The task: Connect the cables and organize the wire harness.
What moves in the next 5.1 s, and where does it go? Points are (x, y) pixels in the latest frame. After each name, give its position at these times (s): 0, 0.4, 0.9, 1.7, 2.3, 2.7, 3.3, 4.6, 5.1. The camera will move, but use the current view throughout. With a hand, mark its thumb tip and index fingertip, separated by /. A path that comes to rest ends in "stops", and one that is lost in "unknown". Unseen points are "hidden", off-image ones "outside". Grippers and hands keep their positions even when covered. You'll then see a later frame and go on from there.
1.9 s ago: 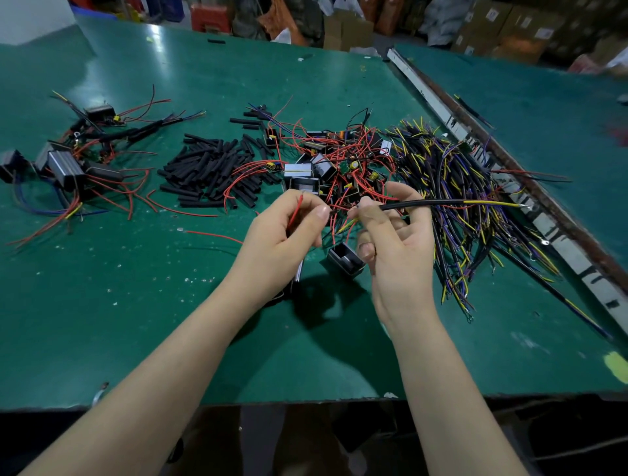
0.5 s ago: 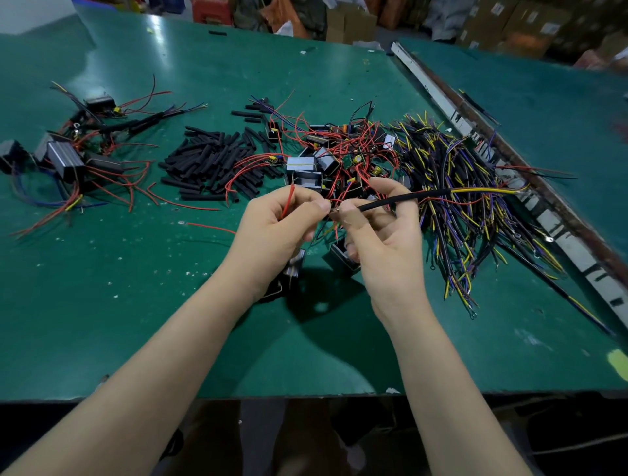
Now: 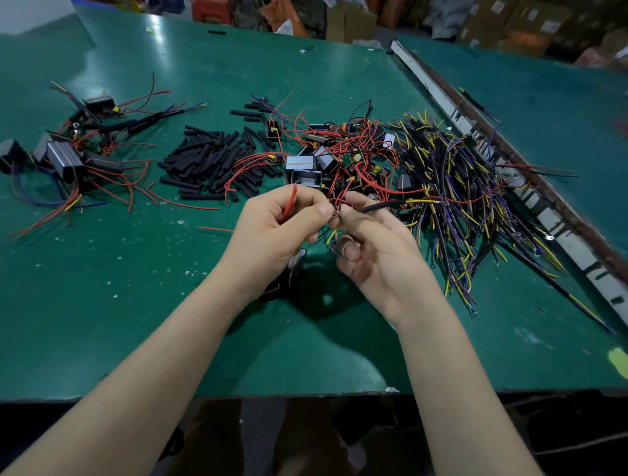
black sleeved cable with yellow and purple wires: (402, 202) (393, 178) (348, 188) (367, 238) (412, 204) (425, 204) (423, 208) (369, 253) (407, 232)
metal-cased module with red wires and black sleeves: (285, 275) (278, 264) (283, 237) (293, 226) (290, 215) (289, 278) (278, 279) (291, 216) (280, 276)
left hand: (327, 207)/(329, 216) (320, 225)/(313, 233) (308, 246)/(300, 250) (318, 218)/(315, 214) (317, 196)/(317, 206) (319, 190)/(325, 204) (319, 210)/(314, 224) (311, 200)/(305, 207) (321, 203)/(320, 216)
right hand: (336, 209)/(345, 194) (328, 214)/(337, 200) (315, 233)/(305, 216) (331, 225)/(321, 217) (330, 206)/(345, 201) (338, 203)/(359, 197) (334, 205)/(354, 192) (315, 215)/(329, 220) (341, 207)/(360, 205)

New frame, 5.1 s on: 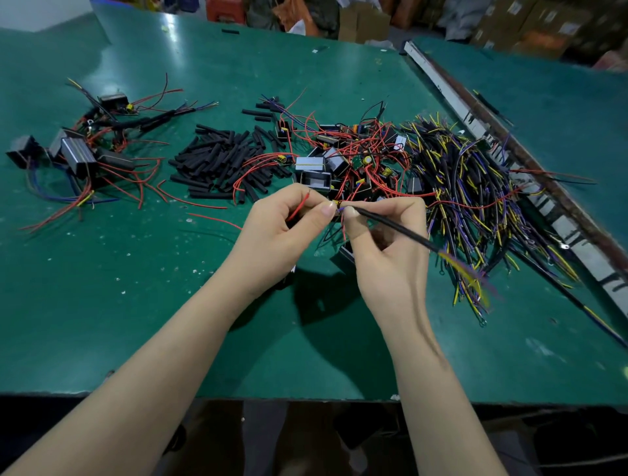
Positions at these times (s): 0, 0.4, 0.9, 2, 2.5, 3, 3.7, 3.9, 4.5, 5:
black sleeved cable with yellow and purple wires: (417, 238) (435, 219) (436, 218) (452, 215) (459, 204) (459, 201) (463, 184) (460, 176) (466, 200) (456, 189)
metal-cased module with red wires and black sleeves: (286, 278) (294, 225) (276, 277) (283, 272) (286, 270) (285, 266) (288, 267) stops
left hand: (329, 205)/(328, 218) (327, 214)/(333, 219) (317, 203)/(333, 213) (300, 218)/(312, 230) (327, 219)/(326, 227) (335, 212)/(333, 202) (343, 219)/(344, 207) (343, 213)/(343, 207) (341, 218)/(341, 204) (339, 222)/(337, 207)
right hand: (349, 210)/(369, 208) (350, 206)/(373, 195) (349, 207)/(371, 192) (372, 208)/(397, 204) (373, 205)/(400, 196) (370, 204)/(391, 188) (373, 206)/(406, 183) (369, 204)/(397, 185) (379, 198)/(381, 194) (372, 200)/(377, 198)

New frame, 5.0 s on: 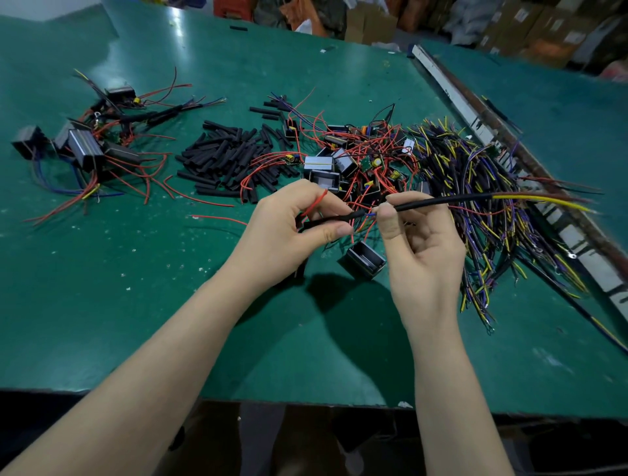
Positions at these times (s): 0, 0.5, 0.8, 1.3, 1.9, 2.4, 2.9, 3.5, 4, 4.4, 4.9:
black sleeved cable with yellow and purple wires: (471, 196) (476, 191) (469, 192) (462, 197) (430, 192) (442, 184) (455, 206) (450, 243) (452, 233) (451, 231) (422, 221)
metal-cased module with red wires and black sleeves: (295, 273) (293, 271) (292, 273) (293, 278) (291, 275) (288, 277) (281, 268) (276, 268) (276, 281) (280, 273) (281, 270)
left hand: (349, 226)/(348, 210) (349, 231)/(348, 213) (355, 228)/(357, 200) (349, 216)/(352, 211) (351, 217)/(355, 223) (347, 213)/(346, 223) (343, 216)/(346, 226) (342, 223)/(348, 233) (356, 236)/(353, 244) (346, 223)/(338, 236) (339, 209)/(329, 226)
right hand: (384, 204)/(390, 203) (386, 203)/(394, 196) (379, 203)/(389, 201) (370, 208)/(377, 203) (353, 228)/(360, 207) (350, 233)/(353, 211) (346, 227)/(373, 205) (342, 223)/(358, 215) (383, 212)/(369, 205) (341, 238)/(346, 220) (354, 221)/(363, 241)

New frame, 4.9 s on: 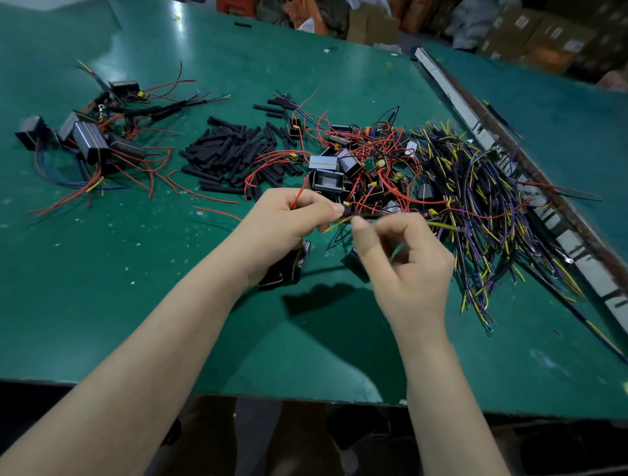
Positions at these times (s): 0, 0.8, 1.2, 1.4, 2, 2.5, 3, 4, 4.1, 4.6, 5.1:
black sleeved cable with yellow and purple wires: (427, 223) (390, 247) (391, 251) (388, 252) (395, 255) (389, 252) (386, 252) (374, 248) (373, 249) (374, 257) (379, 249)
metal-cased module with red wires and black sleeves: (285, 268) (285, 273) (287, 274) (289, 270) (293, 274) (290, 279) (287, 279) (302, 224) (303, 228) (306, 237) (304, 226)
left hand: (343, 208)/(334, 225) (342, 218)/(347, 229) (336, 202)/(343, 212) (316, 181)/(333, 205) (347, 223)/(358, 216) (345, 229)/(348, 223) (343, 226)/(343, 224) (331, 223)/(334, 221) (334, 228)/(337, 226) (337, 237)/(337, 236) (336, 223)/(339, 222)
right hand: (359, 221)/(367, 241) (361, 225)/(354, 223) (365, 221)/(356, 216) (359, 225)/(353, 221) (371, 226)/(364, 222) (363, 230)/(356, 227) (358, 229)/(352, 227) (346, 234)/(342, 231) (348, 237)/(344, 236) (351, 240)/(344, 244) (355, 237)/(352, 236)

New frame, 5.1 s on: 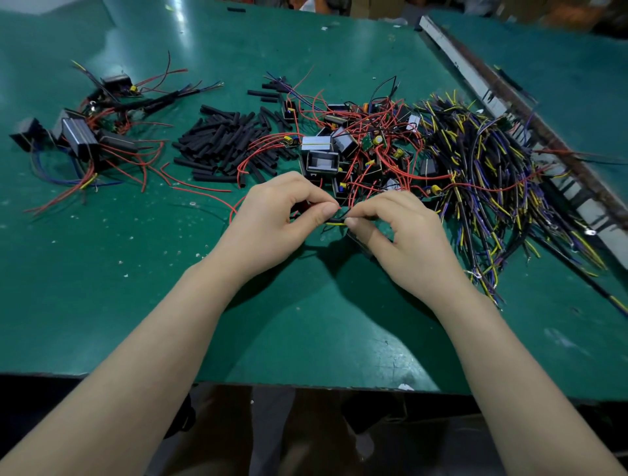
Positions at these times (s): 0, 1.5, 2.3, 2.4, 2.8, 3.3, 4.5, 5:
black sleeved cable with yellow and purple wires: (378, 230) (395, 227) (397, 225) (396, 225) (458, 215) (452, 220) (392, 235) (397, 225)
metal-cased module with red wires and black sleeves: (297, 210) (313, 218) (318, 211) (317, 211) (263, 263) (261, 258) (264, 253) (265, 264)
left hand: (330, 204)/(334, 204) (348, 206)/(351, 200) (343, 204)/(343, 202) (343, 203)/(341, 202) (347, 214)/(350, 220) (340, 230)/(339, 229) (304, 208)/(306, 210) (334, 196)/(336, 193)
right hand: (352, 218)/(349, 217) (360, 204)/(355, 209) (359, 208)/(349, 211) (358, 210)/(350, 210) (362, 211)/(359, 212) (360, 225)/(351, 224) (362, 212)/(357, 210) (365, 212)/(360, 212)

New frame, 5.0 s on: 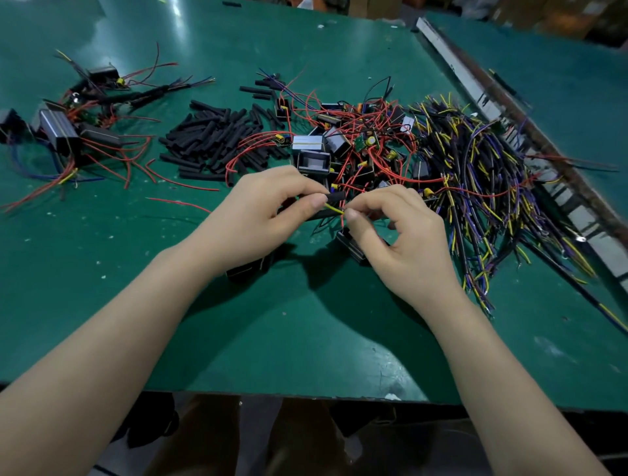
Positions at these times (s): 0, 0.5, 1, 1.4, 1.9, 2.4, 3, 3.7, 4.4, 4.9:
black sleeved cable with yellow and purple wires: (388, 228) (383, 240) (381, 232) (382, 234) (385, 239) (389, 236) (374, 238) (373, 240) (384, 238) (385, 239)
metal-cased module with red wires and black sleeves: (250, 266) (246, 266) (248, 257) (245, 258) (246, 255) (246, 265) (250, 273) (255, 271) (296, 213) (295, 212)
left hand: (323, 196)/(326, 194) (305, 209)/(309, 213) (290, 212)/(298, 207) (272, 212)/(281, 219) (292, 215)/(293, 215) (303, 205)/(305, 210) (316, 213)/(315, 215) (326, 214)/(325, 215) (323, 206)/(322, 204) (323, 207)/(324, 202)
right hand: (354, 213)/(349, 214) (349, 215)/(345, 215) (352, 213)/(346, 211) (352, 216)/(346, 213) (345, 237)/(346, 223) (347, 229)/(345, 219) (335, 218)/(334, 218) (343, 218)/(340, 222) (355, 201)/(349, 208) (351, 209)/(349, 217)

